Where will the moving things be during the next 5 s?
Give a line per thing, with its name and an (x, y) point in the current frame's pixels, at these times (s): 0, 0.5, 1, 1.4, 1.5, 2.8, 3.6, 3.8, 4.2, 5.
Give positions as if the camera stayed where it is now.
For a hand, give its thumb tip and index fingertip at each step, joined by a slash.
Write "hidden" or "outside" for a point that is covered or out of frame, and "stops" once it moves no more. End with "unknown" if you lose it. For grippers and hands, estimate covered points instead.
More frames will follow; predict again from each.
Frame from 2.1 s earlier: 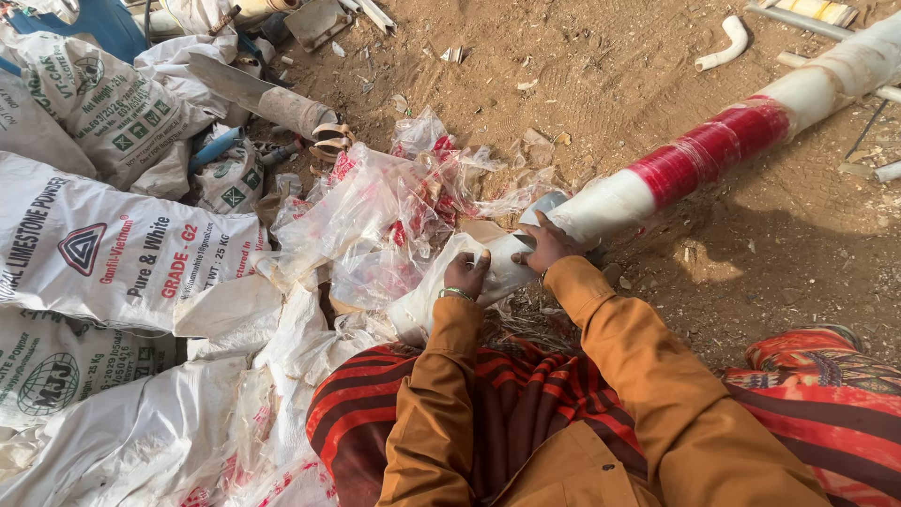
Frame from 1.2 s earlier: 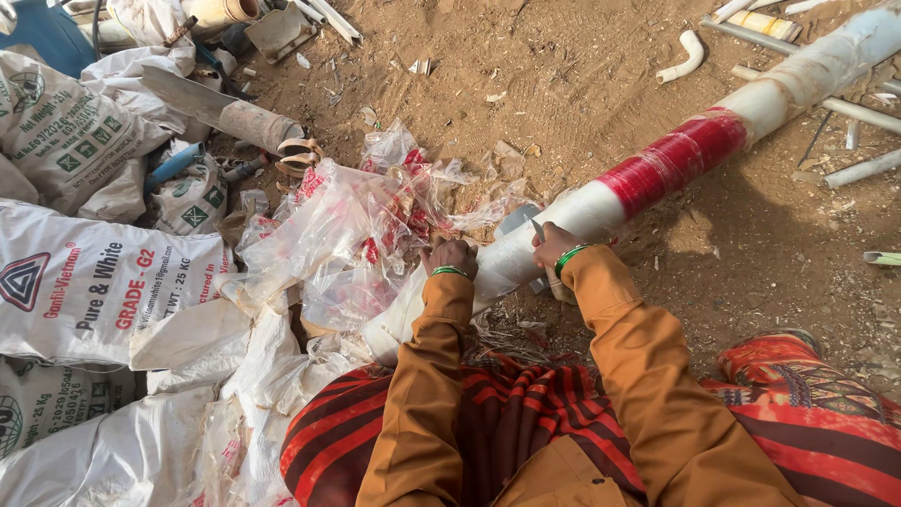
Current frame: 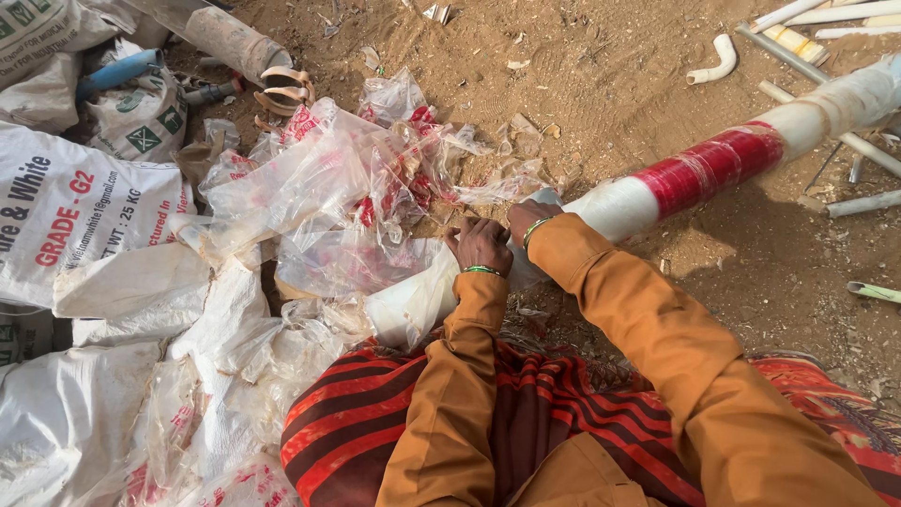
small knife with wooden handle: (510, 232) (544, 248) (563, 270) (575, 285) (562, 282) (539, 237) (555, 246) (549, 281) (543, 270) (528, 246)
clear plastic wrapping sheet: (429, 293) (424, 289) (422, 280) (423, 282) (422, 281) (430, 258) (429, 254) (428, 258) (420, 274) (422, 257)
left hand: (503, 231)/(501, 233) (498, 223)/(497, 223) (493, 212)/(493, 215) (514, 237)/(497, 225) (527, 244)/(519, 200) (517, 235)/(512, 231) (514, 237)/(514, 232) (518, 236)/(517, 229) (530, 275)/(528, 223) (510, 253)/(506, 248)
right hand: (526, 236)/(525, 225) (554, 246)/(552, 242) (572, 287)/(562, 282) (564, 262)/(556, 258) (553, 263)/(548, 258) (551, 242)/(542, 237) (563, 263)/(556, 252) (554, 286)/(547, 274) (579, 284)/(589, 272) (540, 258)/(535, 244)

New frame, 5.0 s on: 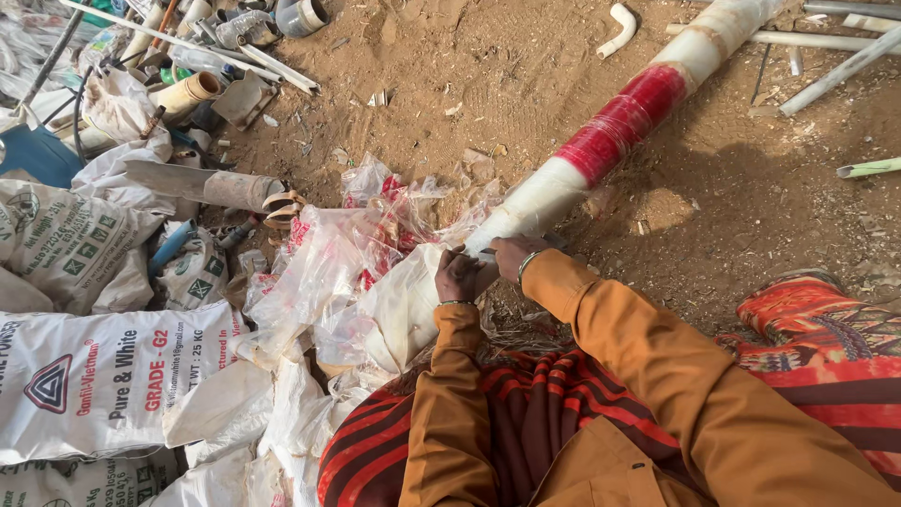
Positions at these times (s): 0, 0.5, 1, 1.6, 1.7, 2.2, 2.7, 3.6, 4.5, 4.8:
long white pipe with red band: (591, 152) (580, 151) (601, 154) (592, 152) (591, 151) (588, 142) (575, 156) (568, 161) (590, 157) (612, 144)
small knife with wooden handle: (489, 252) (513, 253) (523, 238) (506, 246) (503, 246) (512, 248) (495, 244) (551, 299) (533, 225) (529, 231)
clear plastic wrapping sheet: (405, 296) (400, 301) (411, 314) (413, 309) (413, 310) (420, 306) (417, 304) (417, 312) (423, 308) (422, 306)
left hand: (480, 264)/(474, 261) (479, 260)/(471, 256) (487, 254)/(481, 251) (483, 249)/(480, 250) (484, 249)/(482, 249) (486, 238)/(483, 239) (483, 238)/(482, 241) (482, 242)/(481, 244) (491, 242)/(491, 238) (499, 244)/(486, 251)
right hand: (502, 258)/(496, 248) (517, 264)/(524, 251) (524, 247)/(522, 227) (516, 246)/(517, 244) (511, 243)/(514, 243) (526, 253)/(527, 248) (506, 250)/(499, 238) (562, 310)/(551, 299) (518, 241)/(524, 210) (511, 243)/(515, 216)

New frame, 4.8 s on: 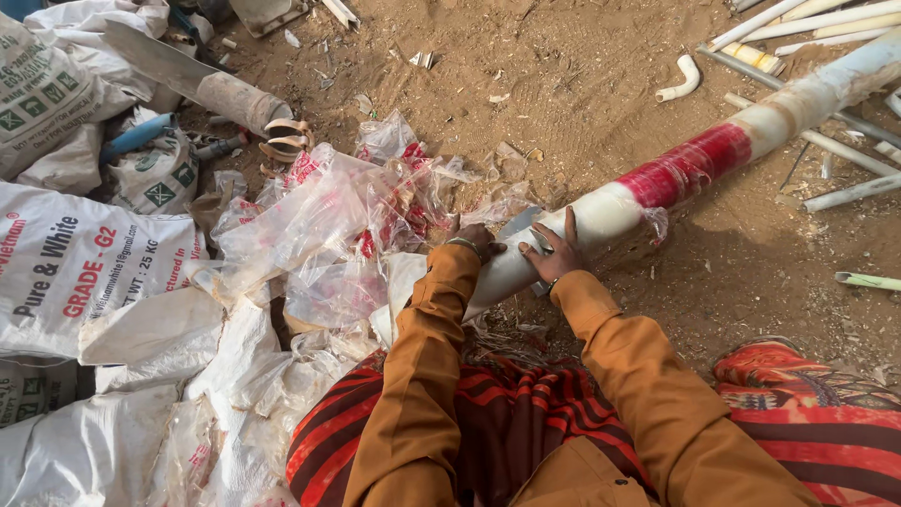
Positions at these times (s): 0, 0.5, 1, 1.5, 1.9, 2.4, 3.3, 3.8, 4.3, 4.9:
small knife with wooden handle: (542, 242) (531, 237) (527, 245) (512, 256) (512, 256) (531, 276) (514, 254) (575, 293) stops
clear plastic wrapping sheet: (408, 282) (403, 275) (434, 279) (446, 258) (479, 256) (464, 269) (495, 284) (496, 287) (501, 270) (480, 250)
left hand: (505, 245)/(488, 247) (488, 252)/(474, 250) (460, 274)/(440, 229) (467, 247)/(461, 225) (461, 257)/(452, 250) (465, 272)/(459, 209) (466, 263)/(468, 251) (458, 273)/(452, 247) (465, 249)/(439, 244) (450, 231)/(438, 234)
right hand: (521, 249)/(533, 223) (517, 240)/(528, 218) (517, 254)/(520, 235) (489, 272)/(512, 227) (490, 256)/(510, 221) (514, 289)/(525, 255) (532, 280)/(503, 248) (582, 305)/(593, 277) (457, 273)/(469, 258) (473, 281)/(468, 275)

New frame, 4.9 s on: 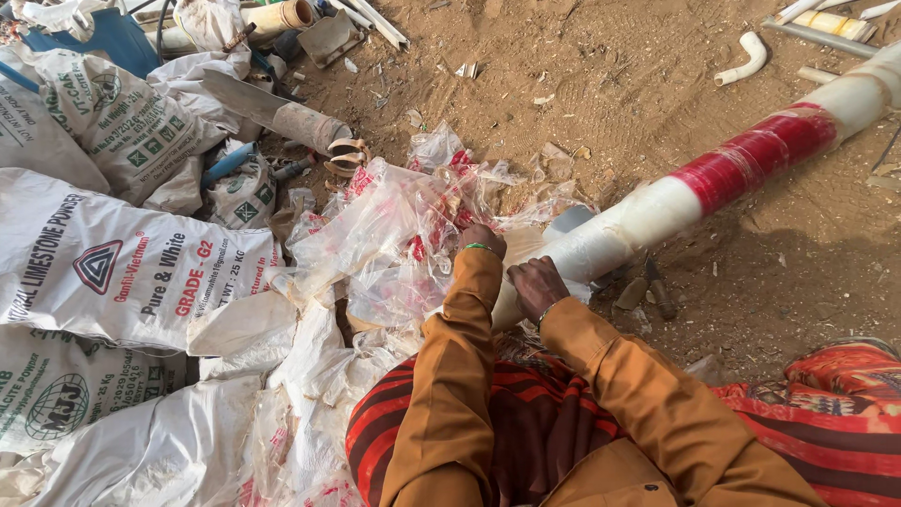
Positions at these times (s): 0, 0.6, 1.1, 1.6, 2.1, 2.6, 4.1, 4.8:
long white pipe with red band: (707, 177) (708, 187) (711, 203) (712, 187) (711, 188) (720, 186) (720, 189) (722, 181)
clear plastic wrapping sheet: (528, 256) (539, 292) (529, 287) (563, 305) (560, 320) (576, 310) (567, 310) (559, 306)
left hand: (499, 238)/(487, 241) (503, 236)/(492, 238) (519, 293)/(503, 286) (494, 275)/(490, 274) (507, 270)/(502, 270) (500, 293)/(486, 296) (486, 296)/(473, 294) (468, 278)/(459, 274)
right hand: (519, 287)/(514, 282) (543, 325)/(534, 315) (516, 311)/(523, 309) (528, 334)/(522, 331) (543, 359)/(542, 341) (498, 320)/(510, 307) (484, 323)/(487, 317) (532, 380)/(522, 372)

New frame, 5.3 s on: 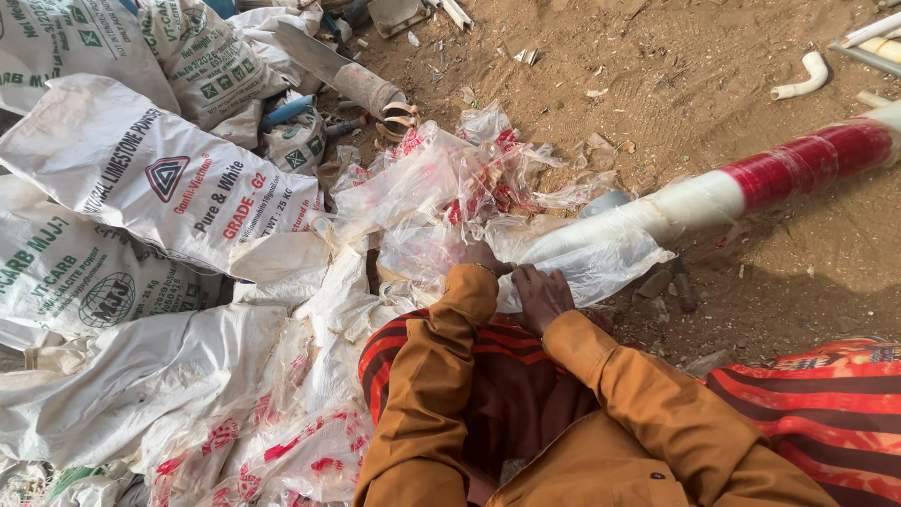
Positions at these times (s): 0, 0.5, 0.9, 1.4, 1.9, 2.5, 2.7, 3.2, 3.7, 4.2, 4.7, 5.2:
long white pipe with red band: (757, 180) (761, 179) (769, 171) (762, 181) (757, 173) (762, 164) (770, 190) (773, 182) (744, 179) (769, 174) (753, 164) (743, 163)
small knife with wooden handle: (656, 282) (656, 282) (656, 282) (656, 282) (656, 282) (656, 282) (656, 282) (656, 282) (656, 282) (656, 282) (656, 282) (660, 255)
clear plastic wrapping sheet: (580, 268) (580, 269) (591, 291) (589, 292) (565, 297) (571, 314) (572, 333) (581, 340) (554, 332) (561, 327) (567, 320) (565, 278)
left hand: (511, 267)/(483, 257) (493, 246)/(483, 244) (487, 230)/(478, 226) (539, 262)/(548, 224) (572, 237)/(575, 213) (587, 211)/(585, 207) (592, 233)/(585, 232) (607, 263)/(592, 231) (585, 250)/(570, 223) (605, 231)/(589, 220) (611, 243)/(586, 222) (597, 234)/(570, 196)
right hand: (516, 315)/(514, 277) (524, 314)/(518, 302) (573, 355)/(553, 335) (611, 340)/(574, 305) (592, 244)/(610, 240) (601, 275)/(610, 288) (608, 286)/(617, 297) (611, 299)/(623, 281) (570, 257)/(578, 263) (589, 261)/(593, 266) (593, 239)/(581, 241) (668, 234)/(659, 237)

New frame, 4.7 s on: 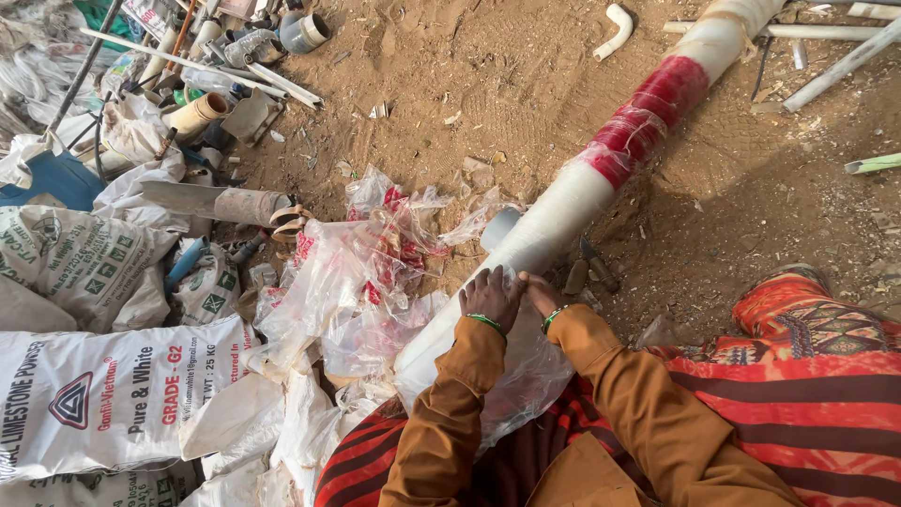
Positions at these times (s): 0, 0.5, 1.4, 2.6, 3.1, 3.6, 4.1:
long white pipe with red band: (611, 155) (602, 158) (610, 155) (567, 168) (545, 181) (540, 188) (535, 190)
small knife with wooden handle: (577, 276) (578, 263) (629, 240) (464, 259) (489, 287) (484, 286) (465, 270)
clear plastic wrapping sheet: (521, 366) (500, 327) (456, 332) stops
left hand: (523, 279)/(495, 265) (510, 273)/(471, 247) (498, 261)/(478, 235) (488, 265)/(485, 247) (484, 263)/(483, 248) stops
right hand: (513, 275)/(504, 280) (577, 240)/(571, 245) (641, 223)/(631, 219) (493, 251)/(494, 243) (513, 274)/(515, 270) (511, 283)/(509, 274) (497, 263)/(493, 253)

